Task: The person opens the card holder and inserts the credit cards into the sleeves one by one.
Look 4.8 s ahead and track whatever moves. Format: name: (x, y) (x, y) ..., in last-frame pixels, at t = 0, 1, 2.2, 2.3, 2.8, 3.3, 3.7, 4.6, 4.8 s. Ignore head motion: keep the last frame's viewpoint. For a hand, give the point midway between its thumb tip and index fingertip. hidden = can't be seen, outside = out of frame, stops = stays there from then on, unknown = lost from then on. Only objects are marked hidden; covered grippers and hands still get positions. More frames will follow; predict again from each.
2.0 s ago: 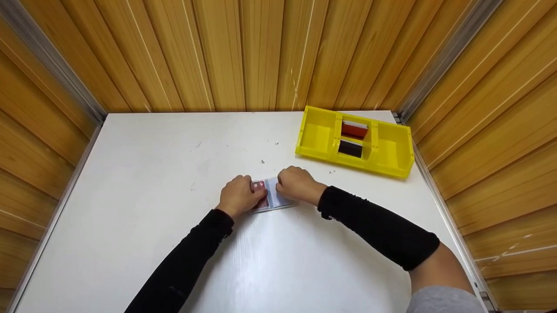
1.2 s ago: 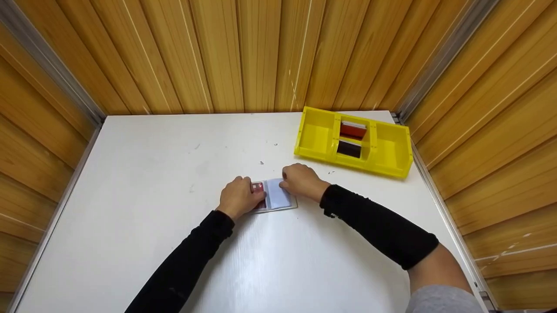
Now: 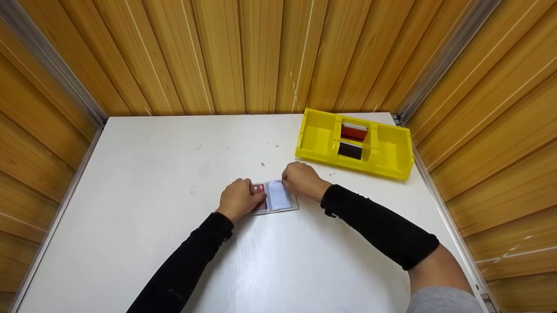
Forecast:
left hand: (262, 199) (261, 198) (253, 196) (252, 196) (249, 198) (248, 199) (245, 199) (251, 201) (252, 202)
right hand: (288, 186) (289, 185) (280, 183) (279, 182) (270, 180) (262, 182) (256, 184) (262, 187) (267, 185)

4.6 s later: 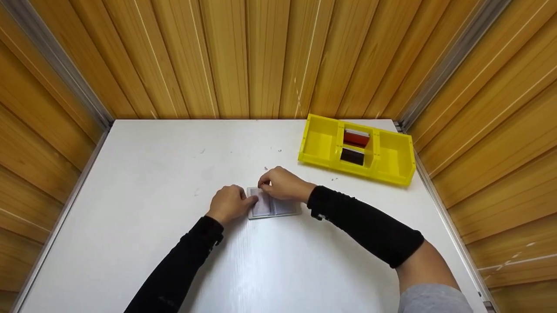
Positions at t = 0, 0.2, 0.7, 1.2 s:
right hand: (265, 191) (271, 189) (294, 173) (323, 156)

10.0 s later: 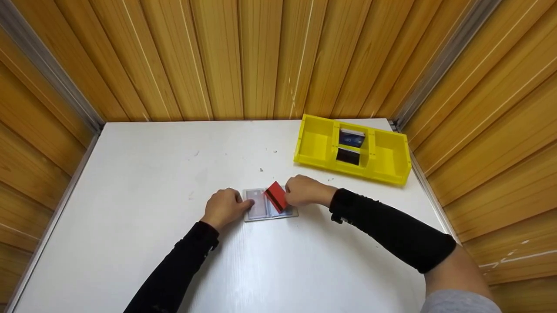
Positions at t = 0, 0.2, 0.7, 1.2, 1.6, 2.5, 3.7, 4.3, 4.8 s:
red credit card with black stripe: (276, 197) (276, 197) (274, 197) (272, 198) (269, 200) (263, 201) (260, 201) stops
right hand: (295, 202) (295, 201) (295, 202) (292, 204) (288, 206) (283, 207) (278, 209) stops

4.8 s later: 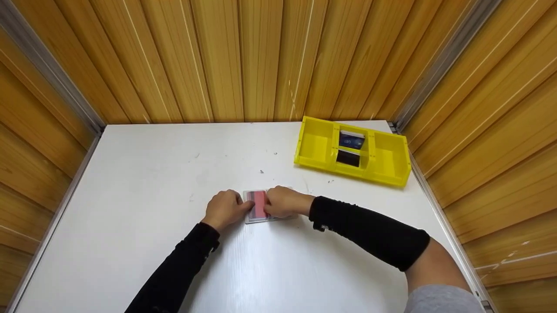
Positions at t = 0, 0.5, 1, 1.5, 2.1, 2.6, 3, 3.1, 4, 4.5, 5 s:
left hand: (251, 210) (253, 208) (264, 208) (263, 209) (263, 210) (263, 209) (263, 208) (263, 208) (264, 209) (258, 207) (251, 206)
right hand: (275, 213) (283, 201) (290, 196) (290, 196) (289, 197) (289, 195) (289, 194) (288, 194) (288, 195) (282, 192) (272, 190)

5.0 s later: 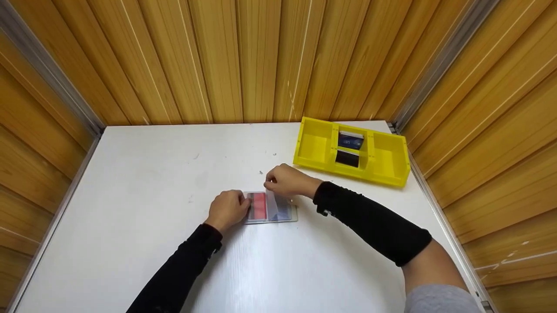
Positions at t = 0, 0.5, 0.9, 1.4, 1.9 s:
right hand: (271, 191) (266, 194) (264, 203) (271, 202) (293, 174)

